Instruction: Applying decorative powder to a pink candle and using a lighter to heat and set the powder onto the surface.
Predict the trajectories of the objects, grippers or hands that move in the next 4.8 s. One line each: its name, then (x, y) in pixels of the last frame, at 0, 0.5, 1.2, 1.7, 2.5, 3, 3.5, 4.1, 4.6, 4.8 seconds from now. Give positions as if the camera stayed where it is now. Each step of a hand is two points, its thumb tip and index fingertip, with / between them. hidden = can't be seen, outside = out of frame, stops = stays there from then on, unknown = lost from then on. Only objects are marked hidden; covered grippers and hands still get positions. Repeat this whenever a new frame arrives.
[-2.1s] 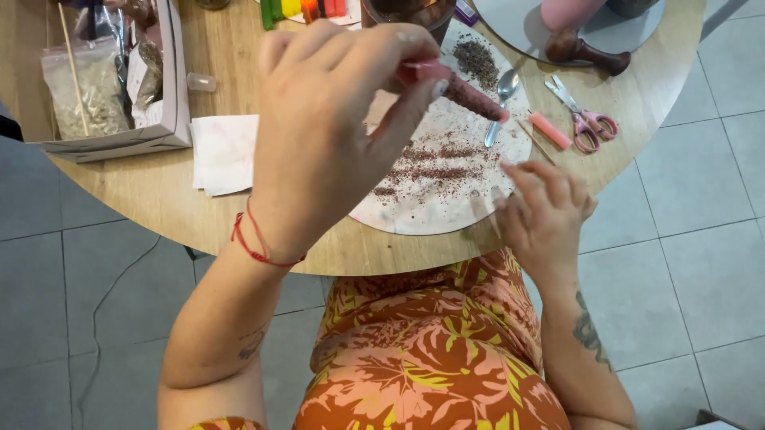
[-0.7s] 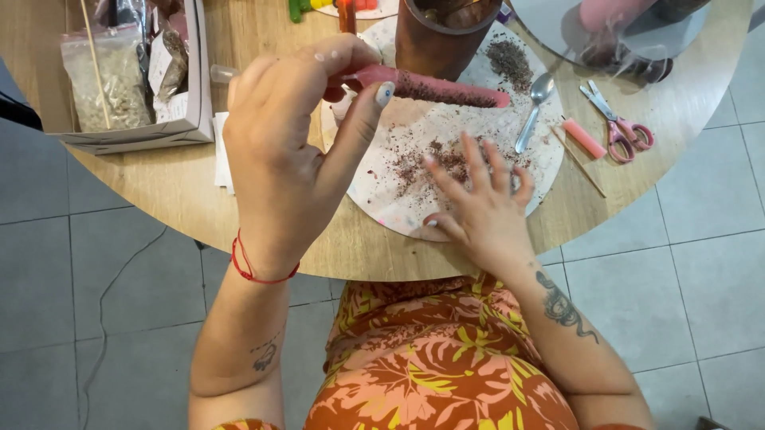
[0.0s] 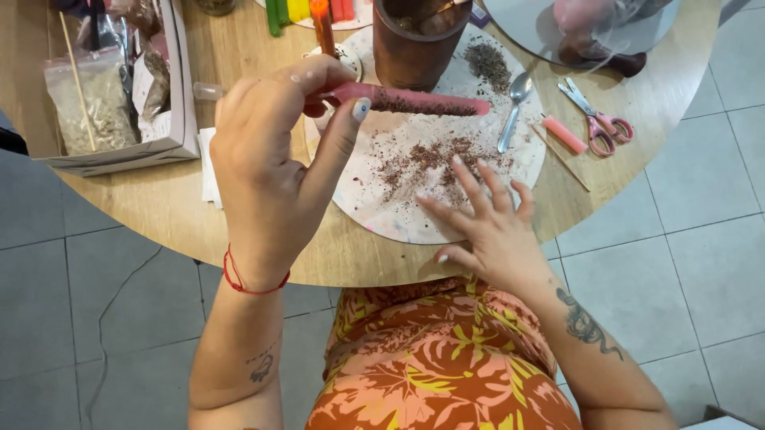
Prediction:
long pink candle: (404, 100) (410, 102) (425, 111) (419, 110) (415, 107) (421, 115) (414, 148) (440, 182) (449, 181) (449, 181)
short pink candle piece: (564, 135) (564, 135) (564, 135) (564, 135) (564, 135) (564, 135) (564, 135) (562, 130) (516, 69) (504, 79)
left hand: (356, 99)/(348, 89) (363, 97)/(357, 90) (388, 99)/(380, 86) (378, 100)/(373, 86) (372, 95)/(366, 82) (383, 105)/(377, 95) (374, 139)/(368, 128) (402, 193)/(396, 162) (526, 68)/(529, 70) (513, 75)/(504, 69)
right hand: (439, 238)/(430, 187) (438, 231)/(447, 174) (465, 224)/(477, 171) (445, 217)/(439, 162) (430, 185)/(438, 127) (454, 213)/(468, 156) (492, 179)/(499, 135) (573, 142)/(584, 133) (595, 136)/(607, 115) (611, 142)/(618, 120)

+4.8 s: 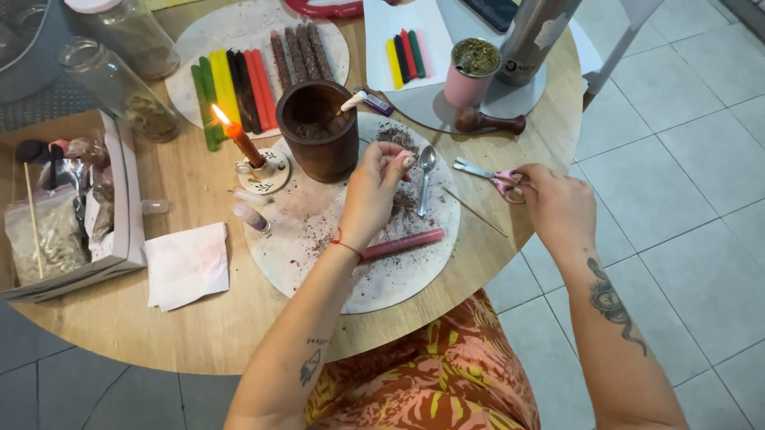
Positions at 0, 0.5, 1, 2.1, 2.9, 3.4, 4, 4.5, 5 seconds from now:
short pink candle piece: (402, 160) (389, 162) (382, 157) (385, 160) (383, 159) (394, 173) (466, 194) (468, 189) (470, 184)
pink-handled scissors: (496, 178) (493, 177) (493, 176) (433, 165) (430, 169) (485, 164) stops
left hand: (409, 155)/(404, 150) (413, 164)/(407, 151) (396, 154)/(391, 145) (402, 157)/(401, 139) (398, 158)/(395, 142) (411, 175)/(405, 162) (337, 236)/(328, 214) (326, 272)/(316, 264) (325, 273)/(317, 266)
right hand: (523, 189)/(523, 171) (405, 157)/(411, 143) (505, 169)/(507, 163) (446, 186)/(432, 155) (440, 185)/(427, 160) (506, 177)/(504, 159) (462, 198)/(465, 183) (435, 209)/(432, 198) (407, 215)/(403, 197)

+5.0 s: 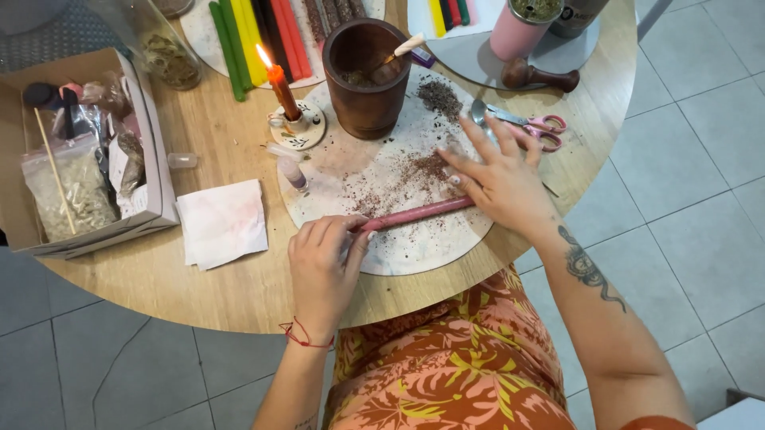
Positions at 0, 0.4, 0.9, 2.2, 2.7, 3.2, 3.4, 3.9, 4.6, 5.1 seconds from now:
metal teaspoon: (484, 124) (482, 142) stops
right hand: (451, 177)/(445, 158) (433, 176)/(429, 162) (411, 184)/(417, 180) (388, 216)/(396, 209) (396, 214)/(403, 208) (407, 212)/(414, 204) (408, 213)/(416, 205) (414, 212)/(421, 204) (452, 167)/(450, 155) (429, 170)/(427, 151)

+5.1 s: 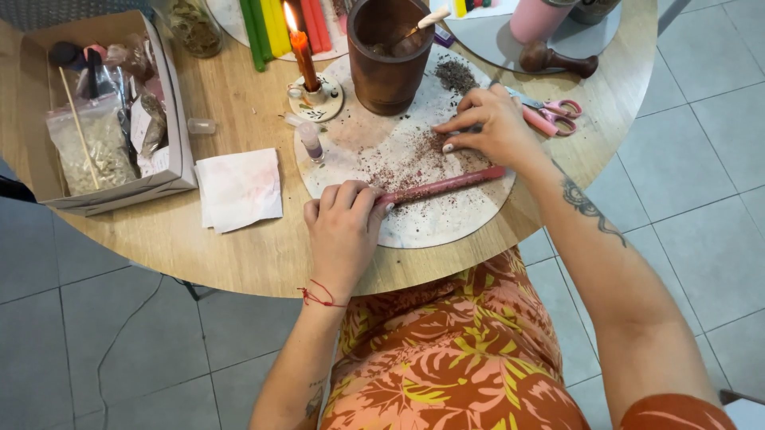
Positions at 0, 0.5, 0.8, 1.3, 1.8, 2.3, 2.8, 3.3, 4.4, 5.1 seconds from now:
right hand: (443, 146)/(443, 128) (441, 141)/(446, 136) (428, 178)/(435, 171) (429, 177)/(434, 170) (436, 178)/(442, 169) (445, 174)/(451, 165) (447, 172)/(452, 165) (459, 168)/(462, 158) (434, 147)/(437, 141) (461, 167)/(468, 164)

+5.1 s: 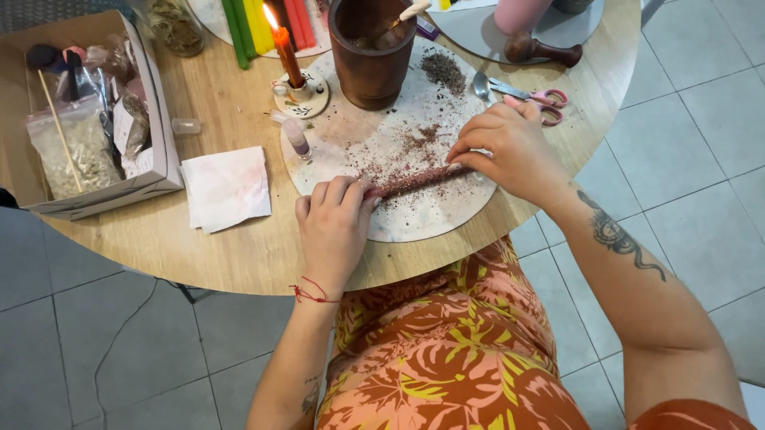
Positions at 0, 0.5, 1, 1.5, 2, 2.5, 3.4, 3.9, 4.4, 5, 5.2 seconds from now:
right hand: (449, 160)/(455, 156) (463, 154)/(468, 149) (465, 154)/(473, 148) (472, 153)/(478, 148) (474, 155)/(478, 145) (448, 140)/(434, 125) (479, 147)/(485, 143) (444, 164)/(450, 159) (429, 169)/(437, 162) (381, 186)/(390, 178) (402, 157)/(400, 148)

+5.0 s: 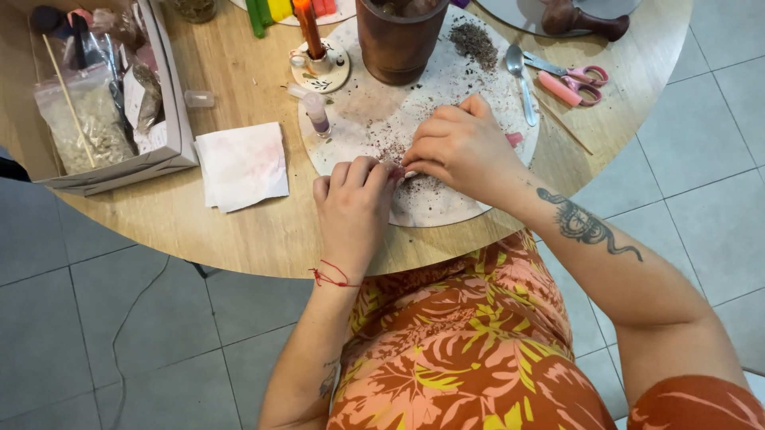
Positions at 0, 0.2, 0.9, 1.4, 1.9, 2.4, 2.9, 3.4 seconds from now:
right hand: (405, 167)/(414, 159) (429, 137)/(426, 126) (451, 123)/(442, 106) (431, 124)/(438, 121) (420, 159)/(428, 153) (407, 160)/(414, 154) (464, 139)/(468, 132) (475, 136)/(475, 140)

